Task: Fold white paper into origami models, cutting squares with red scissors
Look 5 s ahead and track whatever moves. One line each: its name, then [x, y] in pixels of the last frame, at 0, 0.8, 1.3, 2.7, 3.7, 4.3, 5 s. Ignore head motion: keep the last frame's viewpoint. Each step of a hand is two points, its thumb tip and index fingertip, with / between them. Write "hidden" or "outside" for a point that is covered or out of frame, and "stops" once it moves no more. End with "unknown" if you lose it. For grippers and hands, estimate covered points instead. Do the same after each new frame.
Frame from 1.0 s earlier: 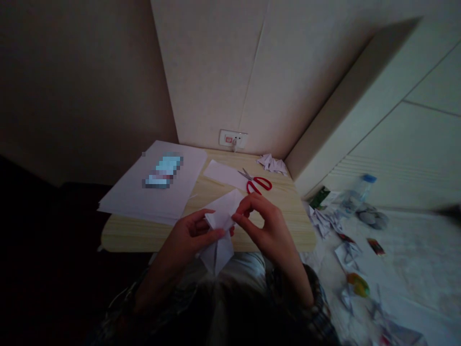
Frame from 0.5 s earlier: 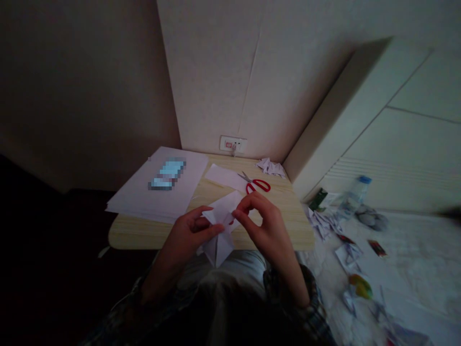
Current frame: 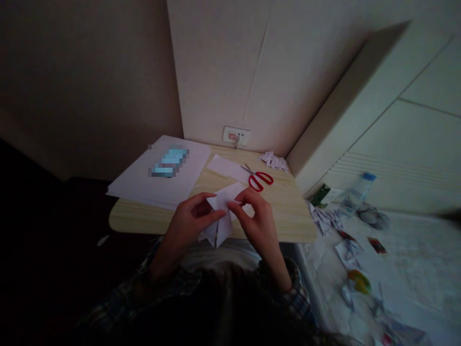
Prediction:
folded white origami model: [219, 217] [219, 223] [221, 219] [220, 218] [212, 208] [219, 209] [219, 209]
left hand: [228, 214]/[219, 202] [228, 215]/[217, 204] [223, 208]/[215, 205] [224, 210]/[220, 206] [217, 198]/[205, 191] [225, 208]/[215, 197] [226, 208]/[214, 200]
right hand: [228, 202]/[235, 213] [231, 203]/[232, 216] [229, 206]/[233, 210] [229, 207]/[229, 214] [235, 222]/[228, 210] [238, 217]/[233, 216] [237, 210]/[238, 220]

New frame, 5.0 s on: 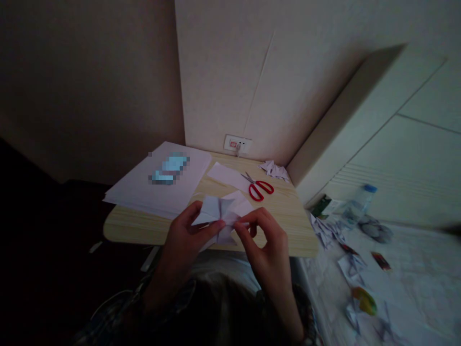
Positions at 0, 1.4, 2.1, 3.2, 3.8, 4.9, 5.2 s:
folded white origami model: [220, 220] [213, 223] [214, 223] [220, 230] [218, 233] [224, 238] [228, 244]
left hand: [227, 219]/[215, 209] [226, 219]/[210, 216] [228, 223]/[211, 211] [225, 236]/[223, 236] [225, 233]/[223, 240] [231, 238]/[230, 234] [235, 244]/[231, 234]
right hand: [239, 222]/[240, 232] [236, 222]/[241, 228] [237, 220]/[241, 228] [232, 226]/[235, 232] [230, 226]/[234, 235] [240, 224]/[239, 233] [240, 225]/[237, 233]

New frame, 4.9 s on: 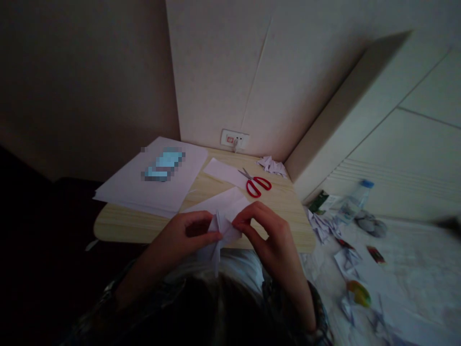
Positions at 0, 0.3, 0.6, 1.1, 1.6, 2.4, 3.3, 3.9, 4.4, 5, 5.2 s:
folded white origami model: [219, 236] [223, 242] [222, 239] [222, 233] [219, 221] [217, 220] [211, 229] [210, 230] [214, 233] [212, 228] [214, 227]
left hand: [227, 237]/[225, 232] [230, 243]/[226, 232] [234, 233]/[230, 225] [231, 229]/[230, 217] [228, 214]/[229, 207] [227, 208]/[227, 204] [226, 217]/[223, 213] [228, 219]/[226, 214] [231, 223]/[225, 219] [227, 219]/[214, 211] [228, 222]/[214, 216]
right hand: [236, 222]/[235, 231] [236, 223]/[232, 232] [231, 221]/[234, 230] [235, 212]/[237, 221] [232, 207]/[231, 211] [229, 206]/[226, 203] [226, 210]/[223, 210] [228, 204]/[229, 201] [230, 202]/[236, 210] [225, 213]/[231, 218] [218, 229]/[228, 223]

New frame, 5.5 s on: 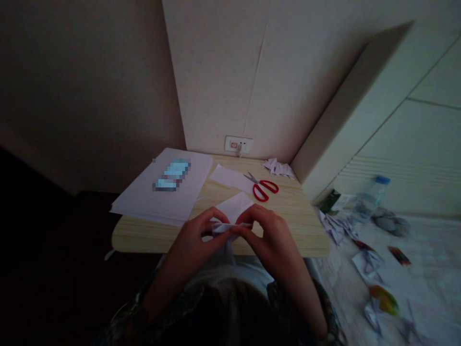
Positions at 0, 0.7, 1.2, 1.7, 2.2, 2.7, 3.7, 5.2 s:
folded white origami model: [227, 235] [223, 238] [225, 235] [227, 234] [227, 234] [225, 238] [226, 231] [237, 214]
left hand: [237, 232]/[228, 229] [230, 233]/[223, 237] [232, 226]/[223, 227] [228, 221]/[221, 221] [229, 223]/[222, 222] [227, 225]/[222, 225] [229, 223]/[226, 220] [233, 223]/[234, 219]
right hand: [232, 229]/[238, 232] [235, 223]/[235, 231] [236, 219]/[237, 221] [231, 224]/[239, 233] [232, 222]/[237, 229] [237, 218]/[236, 232] [232, 222]/[237, 227] [242, 222]/[247, 233]

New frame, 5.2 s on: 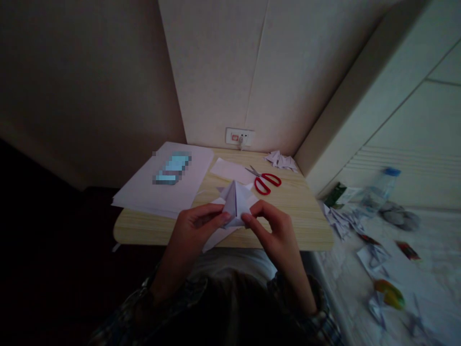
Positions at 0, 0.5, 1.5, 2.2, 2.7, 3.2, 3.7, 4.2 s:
folded white origami model: [236, 206] [235, 207] [229, 211] [229, 215] [233, 214] [233, 215] stops
white paper strip: [220, 231] [220, 231] [220, 231] [235, 225] [237, 222] stops
left hand: [232, 215]/[233, 211] [228, 213]/[229, 217] [218, 216]/[221, 211] [227, 225]/[229, 227] [228, 227]/[229, 228] [230, 227]/[228, 229] [230, 226]/[230, 229] [227, 224]/[229, 229]
right hand: [241, 214]/[247, 225] [238, 215]/[243, 222] [242, 212]/[240, 209] [237, 226]/[231, 222] [237, 226]/[234, 226] [237, 225]/[236, 229] stops

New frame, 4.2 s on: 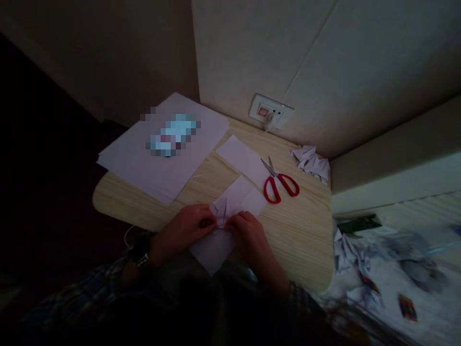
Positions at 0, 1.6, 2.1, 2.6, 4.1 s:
left hand: [214, 224]/[215, 230] [220, 220]/[219, 218] unknown

